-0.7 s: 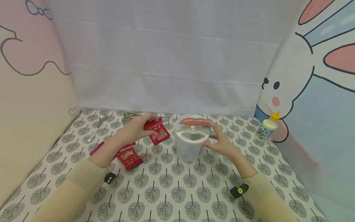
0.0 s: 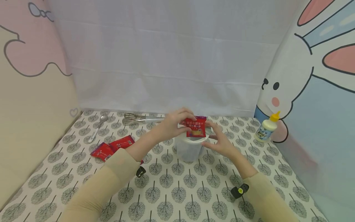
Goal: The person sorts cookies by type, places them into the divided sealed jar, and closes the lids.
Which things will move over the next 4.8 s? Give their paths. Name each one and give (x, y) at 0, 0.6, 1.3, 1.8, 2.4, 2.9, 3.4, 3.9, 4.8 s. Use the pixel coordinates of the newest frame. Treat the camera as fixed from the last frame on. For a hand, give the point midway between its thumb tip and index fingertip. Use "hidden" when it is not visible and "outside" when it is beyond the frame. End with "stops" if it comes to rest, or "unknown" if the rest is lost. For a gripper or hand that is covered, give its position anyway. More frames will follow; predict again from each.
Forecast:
red cookie packet: (195, 126) (192, 137) (188, 151) (188, 151) (188, 151) (188, 151) (188, 151) (188, 151) hidden
red cookie packet: (129, 157) (129, 157) (129, 157) (130, 159) (135, 156) (160, 130) (185, 123) (191, 132) (190, 147)
left hand: (192, 124) (190, 139) (146, 147) (131, 155) (139, 149) (160, 128) (186, 121) (190, 127) (187, 133)

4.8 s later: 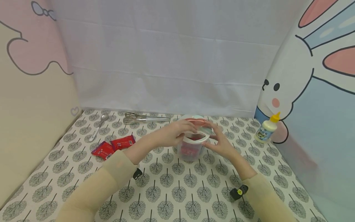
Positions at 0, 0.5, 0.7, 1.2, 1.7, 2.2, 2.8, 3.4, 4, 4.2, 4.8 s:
red cookie packet: (123, 143) (123, 143) (123, 143) (125, 142) (128, 141) (145, 128) (176, 115) (197, 127) (196, 136) (193, 139) (192, 139)
left hand: (188, 133) (157, 128) (143, 131) (128, 138) (131, 138) (146, 125) (173, 113) (194, 125) (191, 138) (188, 140) (162, 133)

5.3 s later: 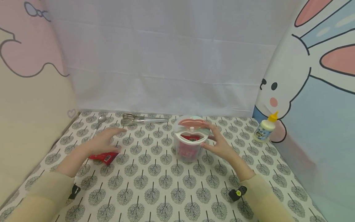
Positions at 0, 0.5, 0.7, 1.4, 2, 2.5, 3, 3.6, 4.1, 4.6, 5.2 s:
red cookie packet: (104, 156) (105, 153) (107, 153) (124, 133) (155, 114) (187, 124) (192, 130) stops
left hand: (123, 141) (107, 153) (109, 152) (127, 131) (154, 116) (182, 122) (186, 126) (188, 126) (187, 130) (189, 133) (189, 138)

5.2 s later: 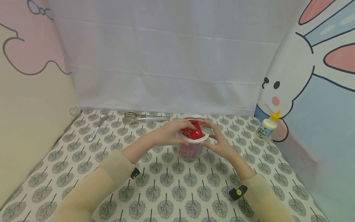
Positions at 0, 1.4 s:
left hand: (190, 137) (189, 145)

